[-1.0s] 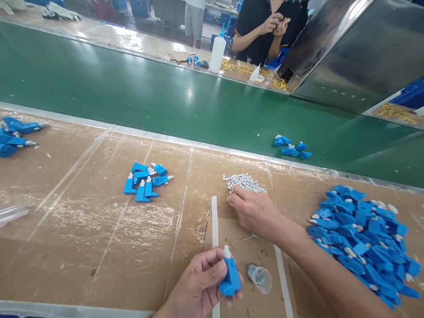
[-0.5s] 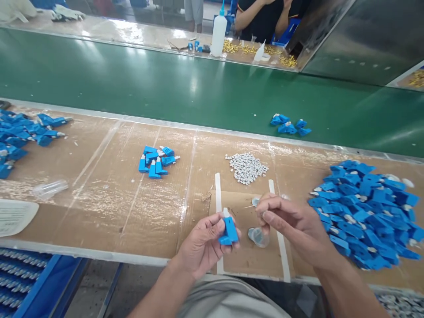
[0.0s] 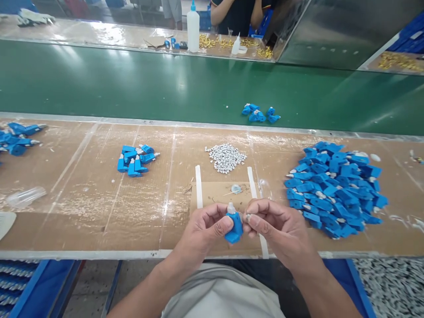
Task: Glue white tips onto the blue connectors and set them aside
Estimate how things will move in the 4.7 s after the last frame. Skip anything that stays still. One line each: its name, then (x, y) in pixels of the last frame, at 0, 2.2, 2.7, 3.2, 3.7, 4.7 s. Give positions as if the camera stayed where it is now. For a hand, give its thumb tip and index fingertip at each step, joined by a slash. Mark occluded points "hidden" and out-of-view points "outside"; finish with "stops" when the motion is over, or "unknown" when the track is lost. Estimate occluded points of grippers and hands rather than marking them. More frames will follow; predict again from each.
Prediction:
bunch of blue connectors: (260, 114) (260, 114) (210, 111) (217, 109) (314, 148) hidden
left hand: (232, 217)/(239, 221) (116, 150)/(112, 148) (204, 123)/(202, 98) (215, 118)/(216, 103) unknown
right hand: (248, 219)/(246, 220) (268, 172)/(265, 167) (214, 125)/(221, 105) (214, 116)/(215, 112) (332, 155)/(322, 141) (333, 209)/(329, 198)

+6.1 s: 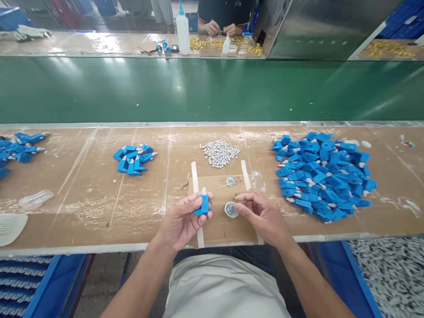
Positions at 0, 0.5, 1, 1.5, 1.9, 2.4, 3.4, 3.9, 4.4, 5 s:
blue connector with white nozzle: (202, 204) (205, 205) (225, 213) (227, 215) (225, 216) (224, 218) (193, 211) (196, 204) (233, 216) (232, 218)
thin wooden glue stick: (233, 209) (234, 211) (248, 201) (239, 206) (239, 210) (238, 210) (228, 206) (228, 206) hidden hidden
small white tip: hidden hidden hidden hidden hidden hidden (231, 157) (239, 174) (284, 201) (251, 210)
left hand: (204, 200)/(211, 195) (205, 200)/(213, 195) (224, 206)/(235, 204) (227, 207)/(238, 203) (226, 210)/(236, 204) (224, 211)/(232, 205) (190, 204)/(198, 205) (194, 197)/(200, 195) (232, 209)/(235, 208) (233, 213)/(234, 210)
right hand: (236, 206)/(235, 203) (236, 213)/(229, 212) (259, 198)/(257, 200) (248, 206)/(247, 208) (246, 211)/(242, 214) (248, 211)/(245, 211) (233, 157)/(233, 160) (242, 171)/(240, 174) (286, 198)/(279, 203) (252, 210)/(249, 212)

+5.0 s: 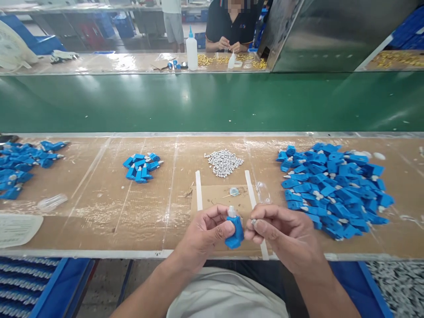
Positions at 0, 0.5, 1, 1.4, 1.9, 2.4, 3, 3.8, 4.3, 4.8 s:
blue connector with white nozzle: (234, 230) (228, 229) (226, 228) (224, 228) (227, 232) (225, 233) (227, 240) (225, 238) (106, 163) (123, 164)
small white tip: (253, 223) (242, 222) (235, 223) (231, 223) (230, 224) (230, 226) (232, 230) hidden hidden hidden
left hand: (235, 225)/(237, 221) (230, 223)/(235, 220) (229, 224)/(231, 219) (229, 224)/(230, 219) (231, 227)/(234, 227) (224, 225)/(234, 230) (226, 229)/(234, 240) (227, 226)/(226, 239) (122, 163)/(118, 163) (133, 151)/(112, 146)
right hand: (254, 223)/(251, 224) (243, 222)/(241, 226) (235, 225)/(236, 228) (232, 226)/(233, 229) (235, 228)/(230, 215) (238, 221)/(224, 210) (240, 227)/(225, 216) (229, 228)/(222, 221) (280, 249)/(263, 238) (292, 142)/(295, 142)

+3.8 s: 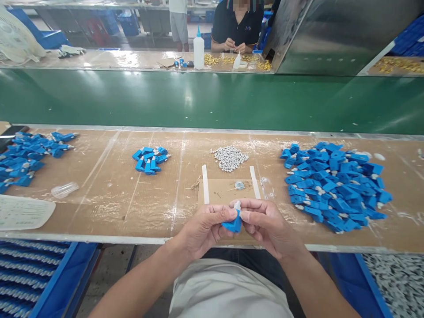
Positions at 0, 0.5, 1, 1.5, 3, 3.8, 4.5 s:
blue connector with white nozzle: (234, 221) (119, 152) (134, 155) stops
blue connector with white nozzle: hidden hidden hidden (289, 143) (249, 206) (213, 202) (213, 204)
left hand: (236, 210)/(235, 223) (133, 153)/(128, 154) (144, 142)/(123, 137) (210, 174)/(212, 161) (247, 202)/(253, 201) (213, 196)/(220, 193) (212, 197)/(219, 195)
right hand: (238, 212)/(230, 208) (285, 231)/(268, 224) (296, 139)/(298, 139) (288, 144)/(291, 141) (275, 221)/(272, 201) (246, 204)/(245, 205) (245, 210)/(244, 215)

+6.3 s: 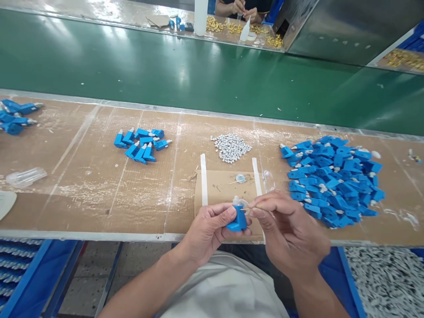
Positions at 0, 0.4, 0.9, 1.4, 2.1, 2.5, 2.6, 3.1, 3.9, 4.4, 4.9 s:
blue connector with white nozzle: (237, 217) (217, 206) (204, 202) (198, 197) (227, 188) (239, 198) (238, 199) (231, 201) (235, 213) (106, 141) (106, 136)
thin wooden glue stick: (250, 210) (239, 206) stops
left hand: (235, 208)/(248, 217) (215, 201)/(223, 203) (208, 204)/(215, 207) (206, 207)/(216, 210) (229, 188)/(241, 189) (235, 193)/(246, 194) (235, 193)/(247, 194) (233, 194)/(240, 199) (247, 206)/(259, 216) (112, 141)/(102, 141) (171, 179)/(167, 167)
right hand: (261, 210)/(260, 211) (257, 201)/(256, 195) (224, 153)/(220, 158) (216, 150)/(217, 156) (241, 183)/(239, 193) (245, 193)/(242, 201) (245, 194)/(241, 201) (239, 195)/(237, 202) (246, 203)/(236, 190) (302, 165)/(292, 167) (293, 153)/(289, 153)

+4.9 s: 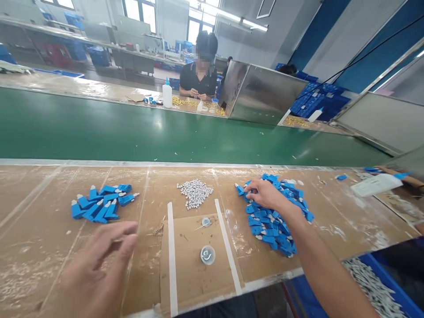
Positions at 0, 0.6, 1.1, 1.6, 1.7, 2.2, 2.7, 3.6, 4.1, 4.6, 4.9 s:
blue connector with white nozzle: (250, 189) (212, 235) (180, 252) (178, 252) (178, 252) (201, 263) (201, 266) (199, 271) (194, 273) (183, 274) (185, 277)
thin wooden glue stick: (208, 256) (208, 256) (212, 256) (213, 259) (215, 258) (221, 251) (211, 256) (208, 260) (216, 259) (205, 259) (205, 259)
left hand: (136, 242)/(134, 228) (219, 239)/(221, 228) (182, 246)/(188, 245) (178, 246)/(184, 248) (179, 245)/(184, 248) (198, 254)/(208, 261) (200, 255)/(209, 264) (197, 261)/(205, 268) (194, 260)/(203, 266) (183, 262)/(191, 267) (184, 265)/(192, 273)
right hand: (248, 195)/(245, 194) (233, 241)/(232, 223) (211, 248)/(209, 249) (217, 260)/(216, 266) (220, 259)/(220, 266) (233, 247)/(232, 250) (221, 254)/(221, 257) (223, 260)/(221, 263) (224, 257)/(224, 259) (209, 213)/(209, 215) (191, 211)/(192, 214)

